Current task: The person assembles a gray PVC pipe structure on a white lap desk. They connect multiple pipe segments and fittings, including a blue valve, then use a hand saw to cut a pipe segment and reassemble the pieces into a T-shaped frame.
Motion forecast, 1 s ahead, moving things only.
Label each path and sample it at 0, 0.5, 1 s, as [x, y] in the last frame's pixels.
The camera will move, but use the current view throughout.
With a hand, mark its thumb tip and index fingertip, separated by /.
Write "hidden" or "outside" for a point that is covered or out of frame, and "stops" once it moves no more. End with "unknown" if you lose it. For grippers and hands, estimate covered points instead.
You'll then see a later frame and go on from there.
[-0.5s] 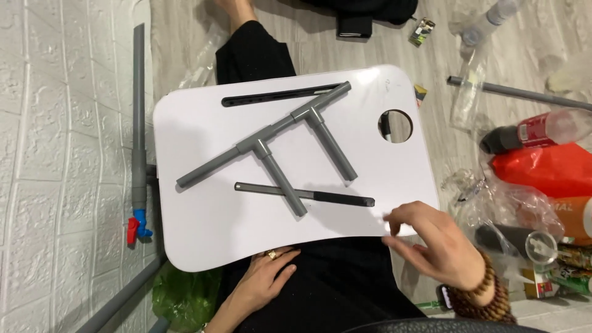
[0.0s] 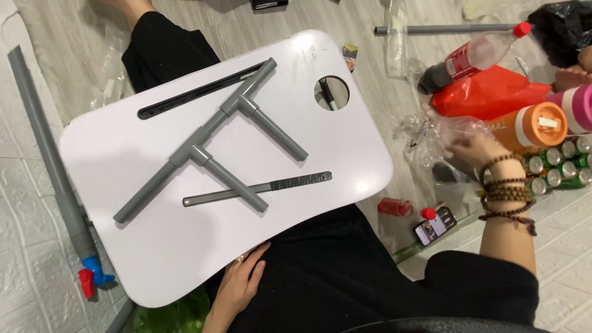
dark tumbler with clear lid: [453, 171] [453, 171] [470, 167]
right hand: [447, 151]/[447, 148] [445, 185]/[455, 200] [449, 163]/[497, 165]

